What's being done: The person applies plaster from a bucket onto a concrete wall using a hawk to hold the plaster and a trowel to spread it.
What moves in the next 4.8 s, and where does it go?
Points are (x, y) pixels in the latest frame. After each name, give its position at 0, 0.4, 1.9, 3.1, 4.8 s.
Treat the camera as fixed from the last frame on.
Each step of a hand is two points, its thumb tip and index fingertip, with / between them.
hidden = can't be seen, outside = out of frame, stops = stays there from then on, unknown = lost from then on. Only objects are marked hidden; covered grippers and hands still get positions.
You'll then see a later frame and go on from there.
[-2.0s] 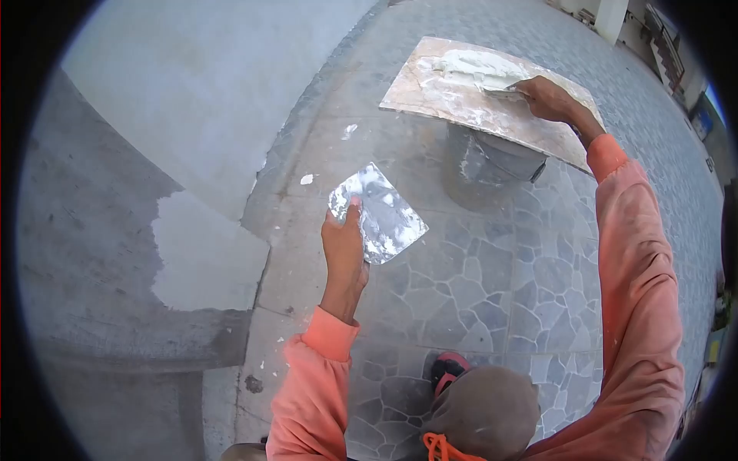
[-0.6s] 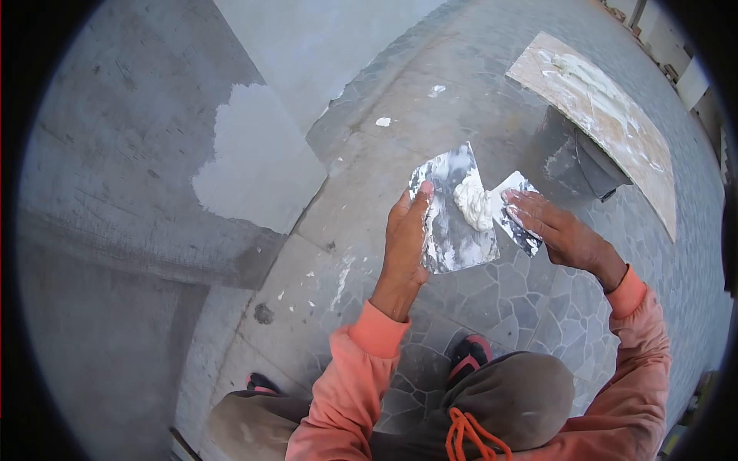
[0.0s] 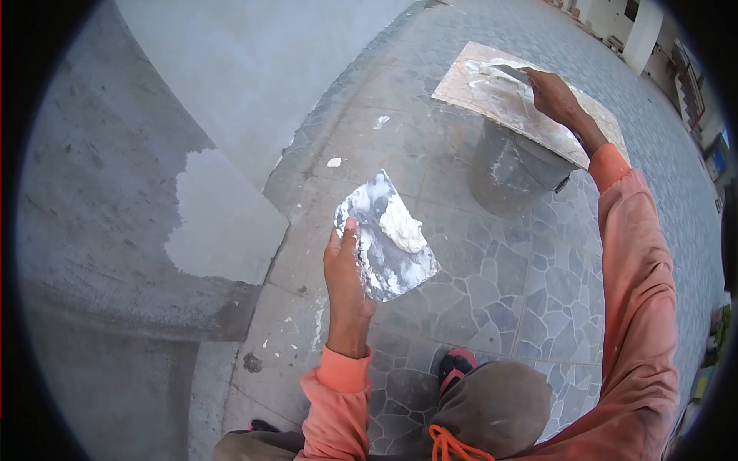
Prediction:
rectangular steel scraper blade (trowel): (512, 74) (504, 85) (494, 118) (526, 92) (547, 94)
left hand: (351, 220)/(363, 209) (349, 224)/(360, 215) (368, 226)/(384, 216) (352, 227)/(364, 214) unknown
right hand: (534, 86)/(522, 74) (525, 93)/(512, 87) (514, 129)/(504, 125) (556, 116)/(538, 95) (567, 98)/(551, 90)

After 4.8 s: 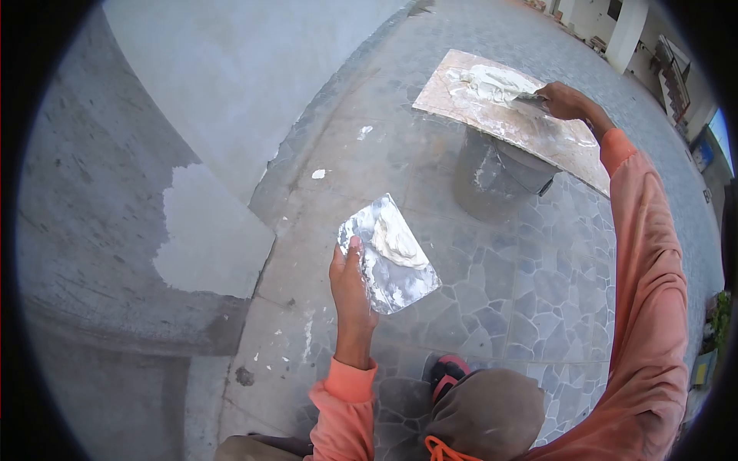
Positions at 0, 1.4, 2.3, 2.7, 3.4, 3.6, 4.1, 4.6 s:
wide plaster-covered metal plate (hawk): hidden (461, 194) (417, 217) (408, 237) (409, 235) (419, 232) (456, 208) (424, 203)
rectangular steel scraper blade (trowel): (530, 98) (514, 146) (499, 203) (497, 81) (496, 93) (505, 114) (521, 136) (461, 257)
right hand: (550, 101)/(534, 94) (542, 168)/(521, 140) (533, 222)/(507, 196) (520, 93)/(506, 81) (515, 99)/(501, 94) (525, 111)/(510, 107) (539, 135)/(532, 133) (490, 279)/(465, 263)

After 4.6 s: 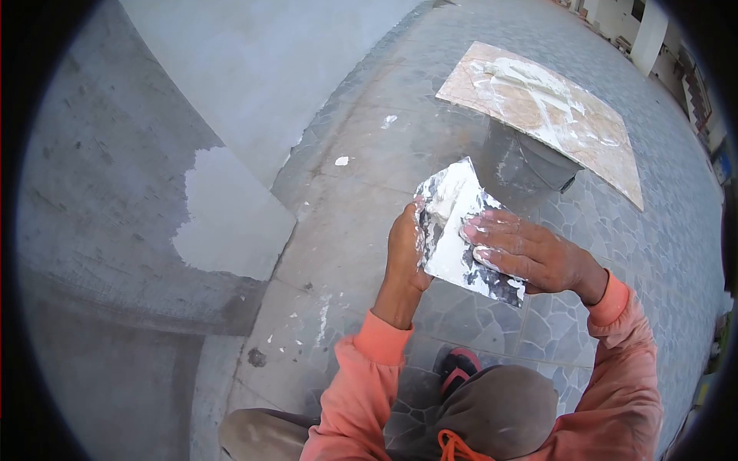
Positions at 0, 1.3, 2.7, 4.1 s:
wide plaster-covered metal plate (hawk): (443, 194) (436, 240) (436, 241) (491, 205)
rectangular steel scraper blade (trowel): (475, 248) (558, 86) (582, 110) (558, 148)
left hand: (419, 199)/(445, 194) (393, 221)/(415, 210) (395, 224)/(414, 214) (461, 193)/(474, 187)
right hand: (503, 273)/(478, 253) (580, 98)/(570, 86) (594, 111)/(581, 100) (562, 143)/(555, 135)

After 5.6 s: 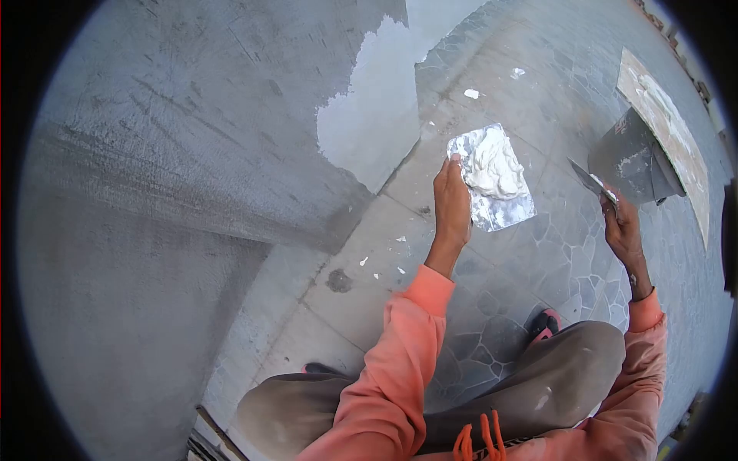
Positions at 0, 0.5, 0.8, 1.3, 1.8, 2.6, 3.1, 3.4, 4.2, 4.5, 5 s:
wide plaster-covered metal plate (hawk): (492, 179) (422, 214) (414, 209) (385, 243) (366, 273) (349, 284) (347, 282) (347, 283) (358, 280) stops
rectangular steel scraper blade (trowel): (594, 184) (473, 251) (430, 256) (405, 264) (414, 180) (399, 189) (395, 188) (389, 185) (377, 153) (408, 170) (395, 177)
left hand: (455, 157)/(474, 152) (388, 185)/(413, 186) (385, 186)/(413, 187) (358, 225)/(377, 223) (343, 255)/(354, 254) (331, 264)/(343, 264) (329, 264)/(341, 261) (326, 263)/(338, 264) (342, 260)/(356, 261) (340, 259)/(353, 260) (337, 261)/(349, 260)
right hand: (606, 203)/(600, 185) (509, 294)/(468, 252) (460, 298)/(425, 260) (432, 280)/(410, 273) (421, 170)/(417, 167) (405, 184)/(404, 180) (401, 184)/(398, 179) (393, 182)/(391, 177) (380, 138)/(381, 144) (415, 160)/(412, 162) (398, 170)/(394, 171)

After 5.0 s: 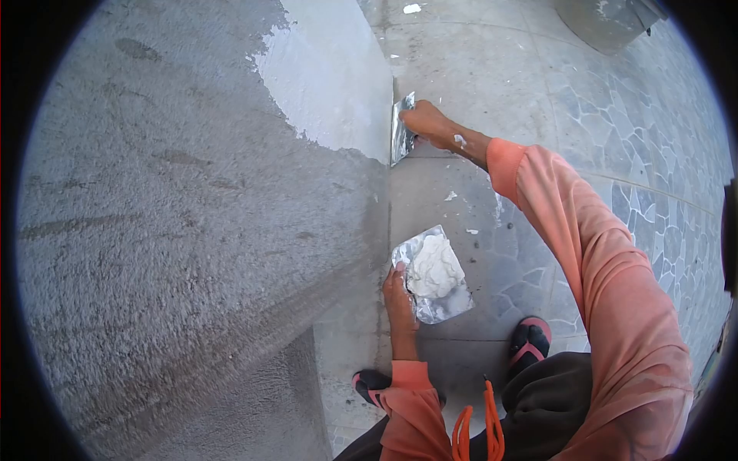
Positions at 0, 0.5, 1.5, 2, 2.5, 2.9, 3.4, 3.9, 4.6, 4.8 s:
wide plaster-covered metal plate (hawk): (432, 274) (433, 276) (436, 274) (433, 274) (436, 274) (434, 276) (431, 274) (435, 282) (434, 293) (434, 291)
rectangular steel scraper blade (trowel): (402, 129) (386, 123) (409, 117) (391, 131) (346, 133) (453, 181) (479, 305) (469, 301) (440, 197) (427, 194)
left hand: (399, 266)/(411, 256) (397, 267)/(410, 256) (401, 263)/(415, 251) (397, 263)/(410, 254) (399, 264)/(415, 253) (393, 268)/(412, 254) (397, 266)/(415, 253) (400, 272)/(417, 257) (405, 281)/(415, 272) (405, 280)/(415, 271)
right hand: (402, 119)/(397, 124) (381, 107)/(378, 116) (411, 102)/(406, 106) (385, 127)/(386, 127) (341, 136)/(352, 125) (520, 143)/(486, 145) (500, 325)/(473, 317) (492, 321)/(467, 314) (447, 182)/(439, 176) (434, 179)/(427, 175)

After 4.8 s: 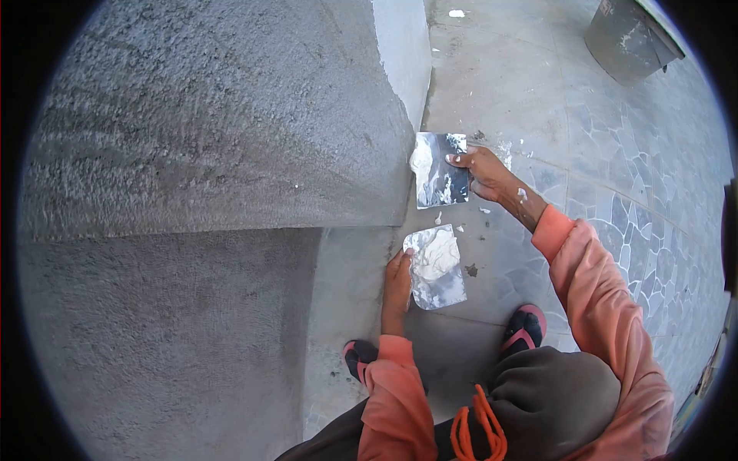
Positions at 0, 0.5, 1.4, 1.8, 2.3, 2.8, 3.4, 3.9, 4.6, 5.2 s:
wide plaster-covered metal plate (hawk): (435, 266) (433, 250) (428, 260) (427, 258) (426, 259) (429, 259) (432, 260) (411, 282) (415, 272) (409, 274)
rectangular steel scraper blade (trowel): (441, 169) (477, 182) (423, 132) (466, 172) (439, 170) (420, 161) (396, 120) (427, 159) (401, 148) (420, 145)
left hand: (409, 251)/(419, 246) (401, 236)/(413, 229) (400, 247)/(411, 239) (400, 245)/(410, 238) (399, 246)/(409, 239) (400, 246)/(411, 239) (406, 243)/(417, 236) (381, 271)/(392, 260) (384, 259)/(395, 250) (378, 261)/(389, 251)
right hand: (449, 157)/(443, 153) (491, 177)/(481, 172) (434, 114)/(424, 114) (475, 164)/(475, 166) (448, 162)/(447, 166) (418, 148)/(414, 154) (403, 105)/(403, 114) (430, 148)/(425, 150) (405, 127)/(401, 134) (420, 128)/(414, 136)

